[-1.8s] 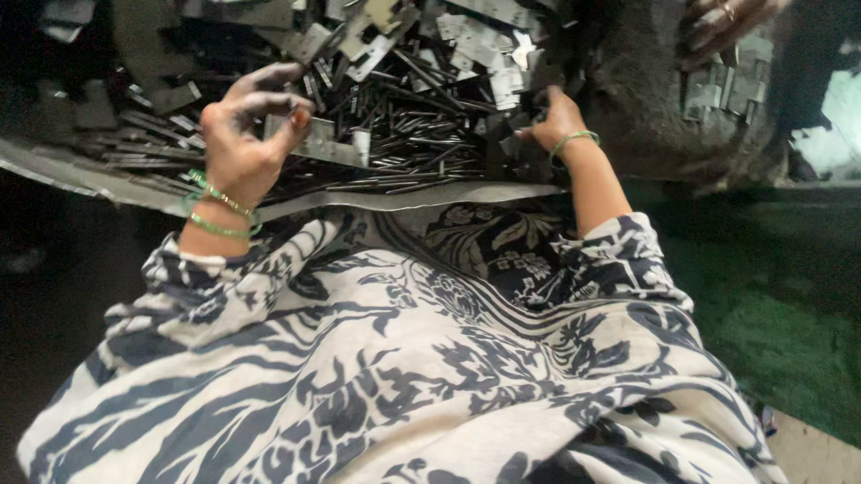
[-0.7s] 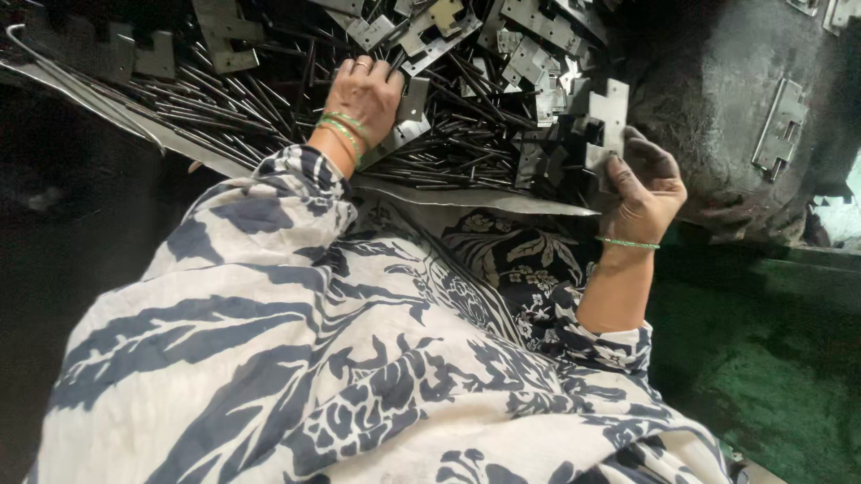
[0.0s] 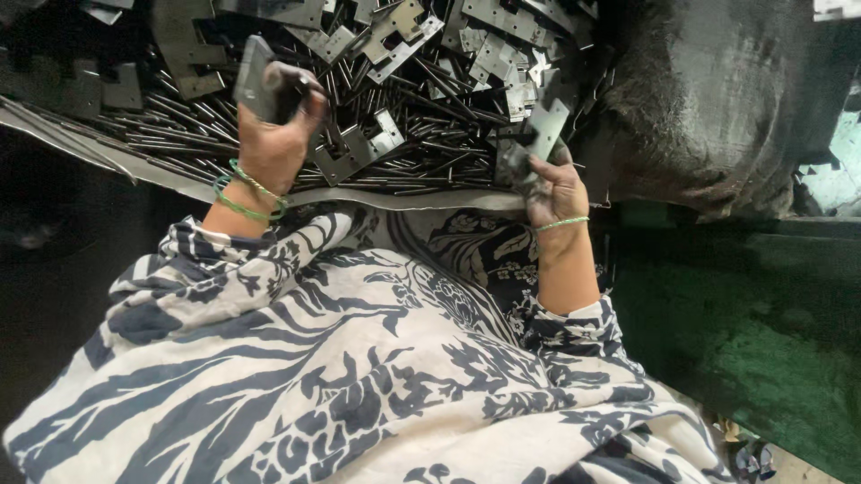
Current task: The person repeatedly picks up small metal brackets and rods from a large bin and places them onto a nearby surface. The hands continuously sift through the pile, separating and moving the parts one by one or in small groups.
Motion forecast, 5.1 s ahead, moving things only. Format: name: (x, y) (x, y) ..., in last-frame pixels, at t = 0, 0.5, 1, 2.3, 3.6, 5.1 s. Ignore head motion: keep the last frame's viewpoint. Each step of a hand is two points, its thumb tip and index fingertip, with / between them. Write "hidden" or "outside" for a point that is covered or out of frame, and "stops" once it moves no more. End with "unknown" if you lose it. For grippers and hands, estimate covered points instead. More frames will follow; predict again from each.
bent wire hook tool: outside outside outside outside outside (0, 57)
notched steel hinge plate: (545, 137) (417, 184) (792, 107) (707, 91) stops
notched steel hinge plate: (264, 81) (399, 163) (792, 107) (707, 91) stops
notched steel hinge plate: (358, 147) (358, 147) (358, 147) (365, 163) (396, 157) hidden
notched steel hinge plate: hidden hidden hidden (559, 133) (431, 125) hidden
left hand: (316, 97)/(316, 91) (389, 140)/(413, 136) (340, 180)/(298, 137) (365, 160)/(373, 153) (391, 123)/(410, 107) (70, 87)/(67, 81)
right hand: (533, 158)/(545, 127) (425, 218)/(410, 157) (744, 99)/(774, 68) (544, 151)/(557, 132) (452, 128)/(451, 36) (487, 104)/(494, 75)

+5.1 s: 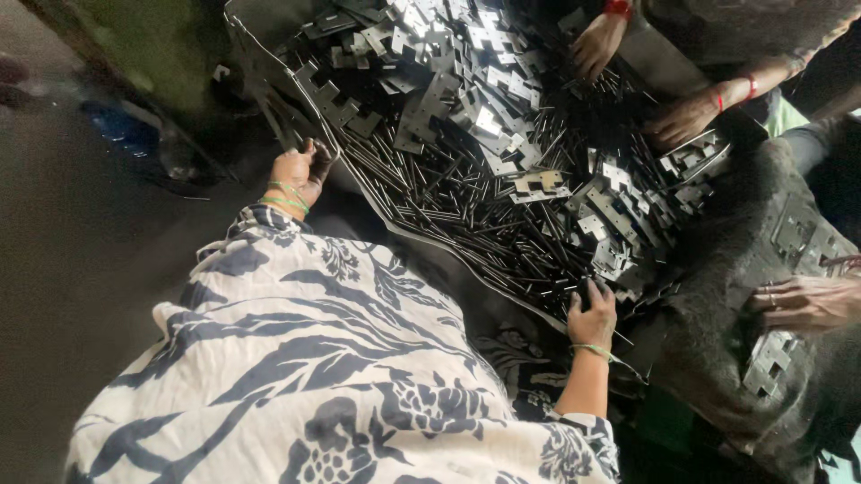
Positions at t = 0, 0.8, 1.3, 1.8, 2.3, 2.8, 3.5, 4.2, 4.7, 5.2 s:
bent wire hook tool: (312, 118) (484, 144) (611, 280) (505, 83) (464, 36) (458, 184) (547, 231) (599, 283) (629, 283) (556, 193)
left hand: (309, 141)/(311, 138) (452, 222)/(459, 214) (496, 311)/(508, 299) (422, 173)/(418, 148) (435, 180)/(430, 151) (449, 188)/(427, 143) (443, 193)/(426, 157) (441, 189)/(423, 160) (470, 245)/(460, 211) (474, 242)/(467, 209)
right hand: (576, 293)/(590, 277) (586, 279)/(595, 269) (546, 270)/(551, 244) (508, 140)/(518, 114) (470, 90)/(483, 72) (486, 254)/(498, 192) (548, 277)/(573, 234) (639, 346)/(647, 292) (621, 343)/(668, 305) (557, 218)/(579, 197)

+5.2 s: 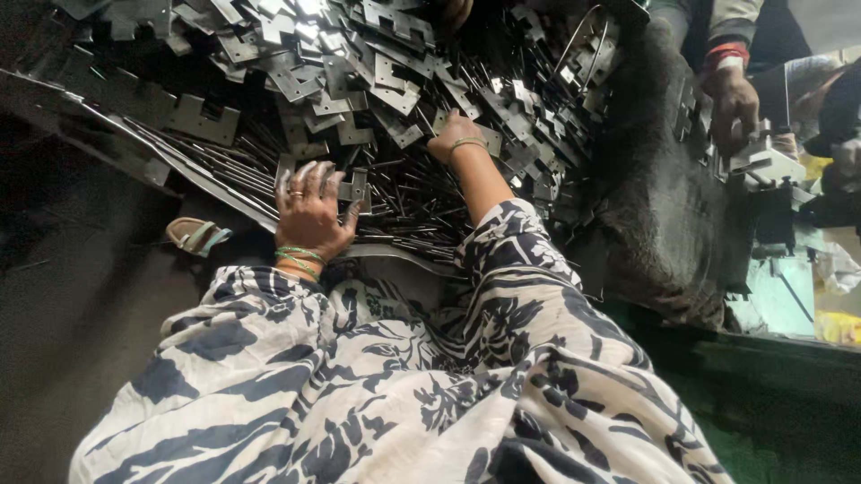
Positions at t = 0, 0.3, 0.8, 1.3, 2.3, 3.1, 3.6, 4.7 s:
bent wire hook tool: (428, 114) (428, 155) (481, 195) (502, 209) (538, 233) (583, 138) (549, 212) (316, 2)
left hand: (358, 202)/(335, 170) (361, 203)/(338, 168) (392, 242)/(374, 189) (374, 230)/(365, 191) (357, 228)/(350, 195) (365, 226)/(359, 197) (365, 228)/(357, 195) (297, 187)/(259, 146)
right hand: (440, 139)/(456, 108) (453, 184)/(452, 164) (492, 233)/(495, 181) (556, 156)/(578, 129) (547, 282)/(556, 240) (569, 158)/(578, 165) (536, 256)/(554, 237) (347, 55)/(360, 52)

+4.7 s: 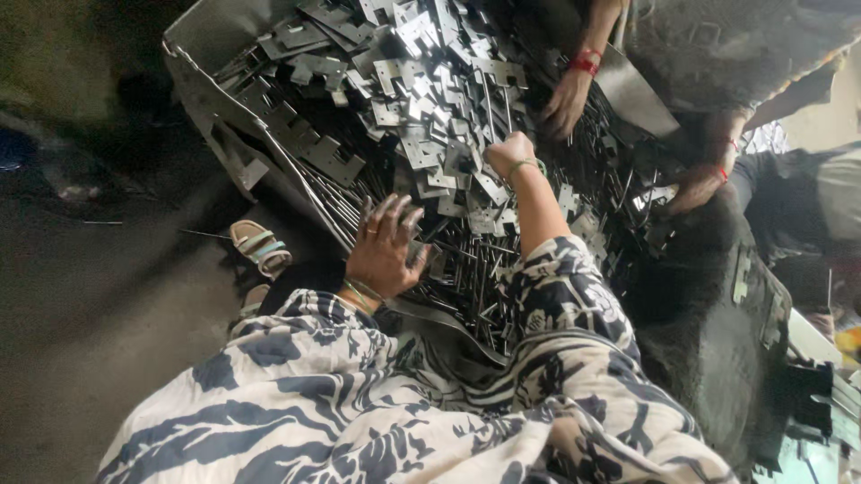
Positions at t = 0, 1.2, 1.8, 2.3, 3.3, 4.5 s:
bent wire hook tool: (496, 108) (503, 209) (380, 202) stops
bunch of steel hinge plates: hidden hidden (442, 267) (387, 200) (344, 194) (344, 194)
notched steel hinge plate: hidden hidden hidden hidden (569, 334) (715, 337)
notched steel hinge plate: hidden hidden hidden hidden (461, 290) (715, 337)
left hand: (428, 246)/(416, 205) (443, 281)/(442, 232) (444, 268)/(452, 256) (402, 189)/(408, 175) (448, 286)/(451, 281) (421, 277)/(408, 217)
right hand: (491, 145)/(500, 146) (494, 269)/(518, 225) (534, 316)/(556, 287) (528, 323)/(519, 298) (580, 333)/(576, 324) (692, 347)/(719, 329)

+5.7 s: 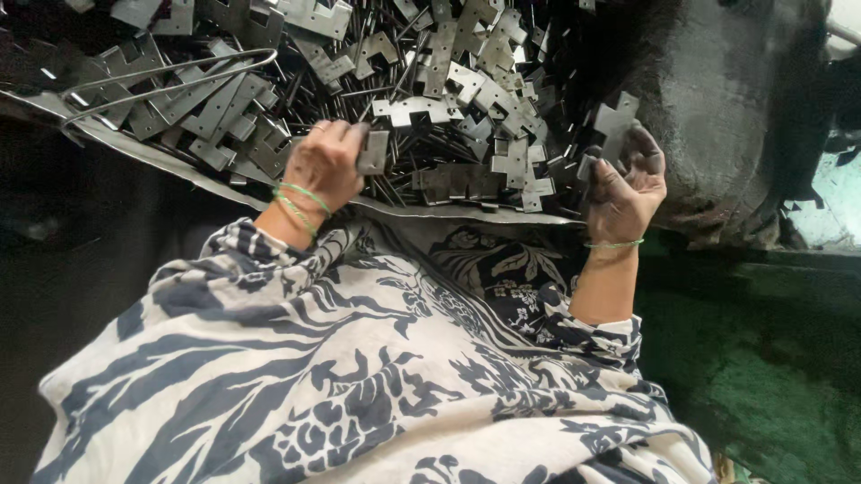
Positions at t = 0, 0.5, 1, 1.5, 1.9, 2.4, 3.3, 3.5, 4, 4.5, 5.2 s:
notched steel hinge plate: (608, 134) (478, 125) (603, 57) (722, 90) (722, 90) hidden hidden hidden hidden hidden hidden
notched steel hinge plate: (366, 151) (360, 154) (603, 57) (722, 90) (722, 90) hidden hidden hidden hidden hidden hidden
notched steel hinge plate: (410, 112) (410, 112) (410, 112) (410, 112) (406, 101) (495, 109) (489, 79) (770, 54) (679, 111) stops
notched steel hinge plate: hidden hidden hidden hidden (268, 47) (328, 102) (478, 81) (768, 54) (679, 111) stops
notched steel hinge plate: hidden hidden hidden hidden hidden hidden hidden hidden hidden (272, 97) (306, 179)
notched steel hinge plate: hidden hidden hidden hidden hidden hidden hidden hidden hidden (453, 163) (548, 156)
left hand: (355, 150)/(356, 134) (369, 110)/(392, 106) (382, 102)/(355, 56) (331, 78)/(327, 59) (330, 67)/(336, 61) (367, 124)/(355, 97) (358, 177)/(362, 122) (319, 181)/(297, 144) (326, 172)/(296, 149) (225, 79)/(245, 81) (320, 164)/(325, 157)
right hand: (605, 162)/(620, 142) (483, 161)/(493, 105) (618, 101)/(628, 78) (601, 92)/(622, 54) (414, 123)/(402, 108) (537, 84)/(527, 61) (564, 109)/(565, 77) (738, 70)/(784, 32) (493, 165)/(493, 144) (484, 170)/(484, 157) (570, 126)/(562, 128)

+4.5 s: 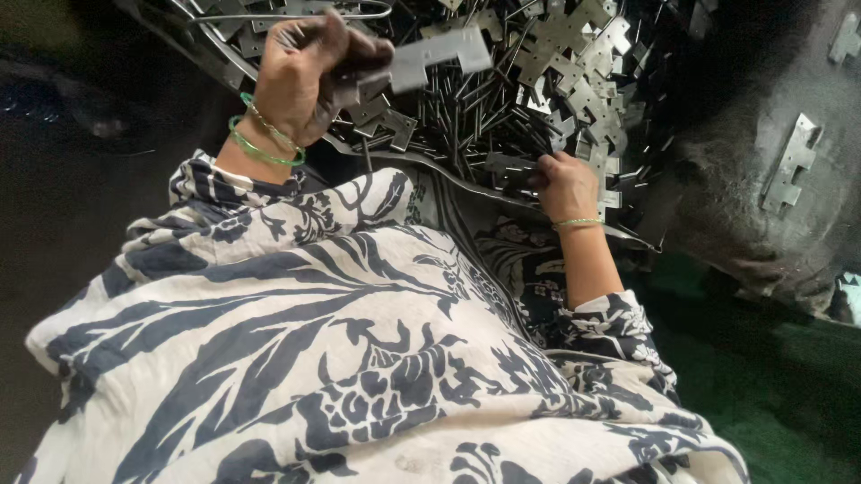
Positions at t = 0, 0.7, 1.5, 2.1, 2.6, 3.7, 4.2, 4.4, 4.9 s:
notched steel hinge plate: (417, 63) (390, 151) (606, 133) (797, 181) (797, 181) hidden hidden hidden hidden
notched steel hinge plate: (522, 168) (627, 181) (606, 134) (785, 165) (785, 165) hidden hidden hidden hidden
notched steel hinge plate: hidden hidden hidden hidden (597, 177) (672, 203) (605, 185) (599, 106) (618, 106)
notched steel hinge plate: hidden hidden hidden hidden (345, 43) (415, 121) (423, 66) (427, 104) (618, 106)
left hand: (344, 36)/(360, 42) (389, 140)/(397, 134) (446, 160)/(434, 120) (419, 136)/(430, 119) outside (424, 134)/(438, 131) (444, 44)/(449, 39) (446, 90)/(458, 79) (438, 139)/(421, 95)
right hand: (539, 182)/(542, 169) (640, 157)/(632, 158) (610, 164)/(623, 130) (588, 201)/(607, 173) (612, 189)/(610, 171) (694, 182)/(685, 176) (633, 168)/(628, 152) (576, 149)/(604, 99) (631, 151)/(635, 117)

